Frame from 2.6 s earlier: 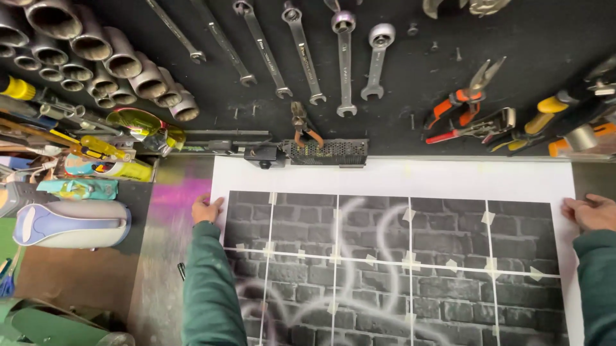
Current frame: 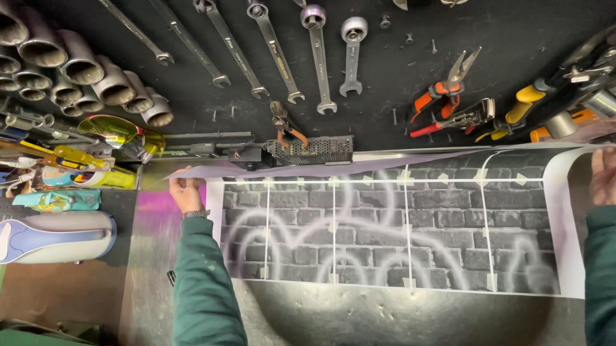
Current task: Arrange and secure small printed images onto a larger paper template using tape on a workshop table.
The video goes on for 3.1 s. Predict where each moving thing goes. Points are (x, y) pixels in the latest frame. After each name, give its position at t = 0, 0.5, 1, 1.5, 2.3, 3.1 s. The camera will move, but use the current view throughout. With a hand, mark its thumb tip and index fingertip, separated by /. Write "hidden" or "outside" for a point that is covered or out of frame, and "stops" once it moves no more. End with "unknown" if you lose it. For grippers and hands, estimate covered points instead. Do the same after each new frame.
left hand: (191, 172)/(186, 169) (196, 191)/(189, 185) (181, 234)/(195, 225) (200, 232)/(191, 218) (209, 242)/(191, 230) (354, 294)/(355, 277)
right hand: (607, 163)/(604, 148) (610, 169)/(598, 158) outside/(605, 183) (593, 205)/(587, 202) (555, 234)/(572, 221) (560, 207)/(569, 199)

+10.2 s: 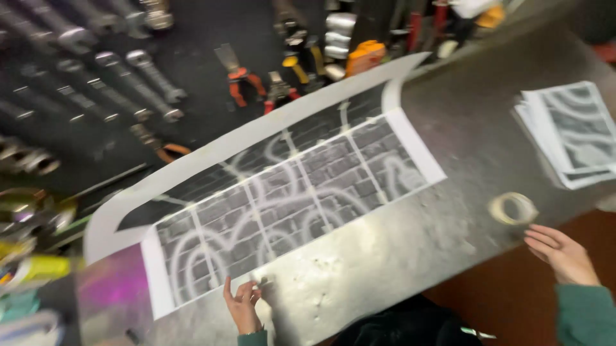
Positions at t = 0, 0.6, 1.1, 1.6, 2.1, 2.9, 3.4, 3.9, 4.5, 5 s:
stack of printed sheets: (570, 133) (570, 133) (550, 128) (565, 124) (600, 113) (341, 340) outside outside outside outside
left hand: (249, 286)/(230, 279) (396, 273)/(392, 265) (504, 237)/(503, 228) outside outside outside outside outside outside outside
right hand: (535, 246)/(532, 232) (590, 187)/(592, 182) (561, 159)/(579, 147) (573, 158)/(597, 141) (601, 153)/(600, 142) (389, 310)/(377, 290) outside/(274, 341) outside/(246, 332) outside/(259, 333) outside/(256, 333)

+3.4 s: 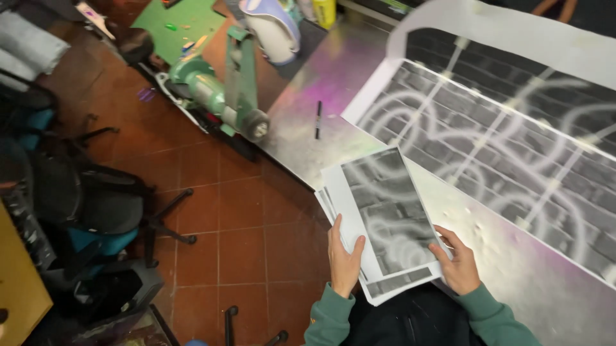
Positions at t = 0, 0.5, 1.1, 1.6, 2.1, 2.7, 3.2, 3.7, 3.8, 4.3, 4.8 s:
stack of printed sheets: (382, 223) (361, 185) (379, 159) (378, 156) (376, 156) (382, 160) (411, 195) (571, 294) (614, 316) outside outside
printed sheet with graffiti hand and wide margin: hidden hidden hidden hidden hidden hidden (413, 209) (613, 325) outside outside (458, 221)
printed brick sheet with white streak: hidden hidden hidden hidden hidden hidden hidden (599, 298) outside outside hidden
left hand: (361, 238)/(337, 215) (323, 147)/(319, 136) (358, 124)/(359, 110) (359, 124)/(359, 116) (358, 129)/(360, 117) (362, 128)/(366, 122) (401, 154)/(402, 153) (594, 283)/(591, 281) outside outside (438, 201)/(435, 204)
right hand: (430, 250)/(433, 230) (411, 212)/(415, 200) (408, 222)/(417, 212) (408, 218)/(417, 209) (406, 218)/(416, 209) (408, 226)/(419, 216) (415, 261)/(430, 256) (511, 345)/outside outside outside outside/(608, 343)

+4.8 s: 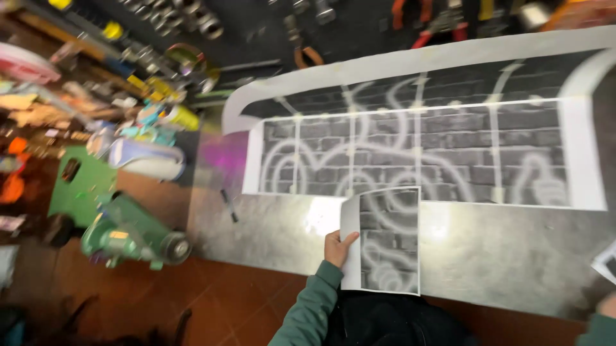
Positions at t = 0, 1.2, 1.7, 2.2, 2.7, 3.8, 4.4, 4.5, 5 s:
stack of printed sheets: (606, 263) hidden hidden hidden hidden hidden hidden outside outside
printed sheet with graffiti hand and wide margin: (382, 240) (265, 242) (263, 241) (262, 241) (262, 240) (262, 240) (271, 222) stops
left hand: (356, 234)/(357, 235) (260, 235)/(261, 236) (256, 235)/(254, 238) (255, 236)/(253, 238) (255, 236)/(252, 238) (254, 235)/(251, 238) (248, 236)/(244, 238) (248, 237)/(244, 240) (343, 239)/(341, 240)
right hand: (563, 268)/(562, 261) (310, 237)/(315, 235) (308, 237)/(314, 235) (308, 237)/(314, 235) (307, 237)/(314, 236) (307, 238)/(313, 237) (313, 243)/(317, 240) (343, 250)/(344, 248) outside

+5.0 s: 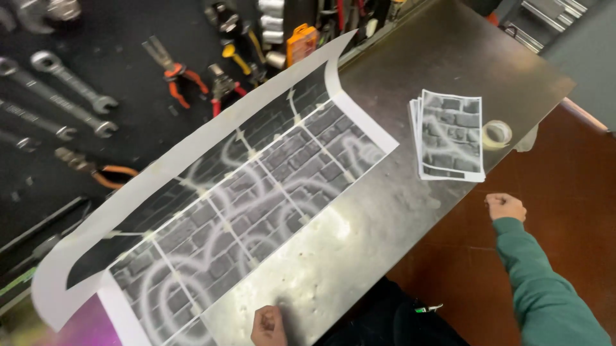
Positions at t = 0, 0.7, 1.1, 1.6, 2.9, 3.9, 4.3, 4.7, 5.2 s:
stack of printed sheets: (449, 136) (437, 138) (454, 143) (460, 161) (454, 144) (446, 155) (437, 156) (440, 149) (433, 164)
printed brick sheet with white streak: (451, 133) (441, 132) (457, 135) (466, 165) (473, 140) (463, 168) (446, 179) (454, 169) (455, 162)
left hand: (276, 307)/(276, 309) (354, 250)/(355, 253) (408, 192)/(397, 182) (422, 137)/(419, 114) (447, 155)/(448, 149) (446, 177)/(433, 160) (412, 190)/(410, 177) (419, 183)/(415, 168) (466, 224)/(471, 205)
right hand: (488, 195)/(488, 197) (466, 164)/(472, 160) (487, 171)/(490, 168) (492, 205)/(494, 204) (468, 166)/(470, 157) (442, 176)/(433, 171) (482, 189)/(478, 185) (489, 201)/(476, 200) (478, 213)/(472, 217)

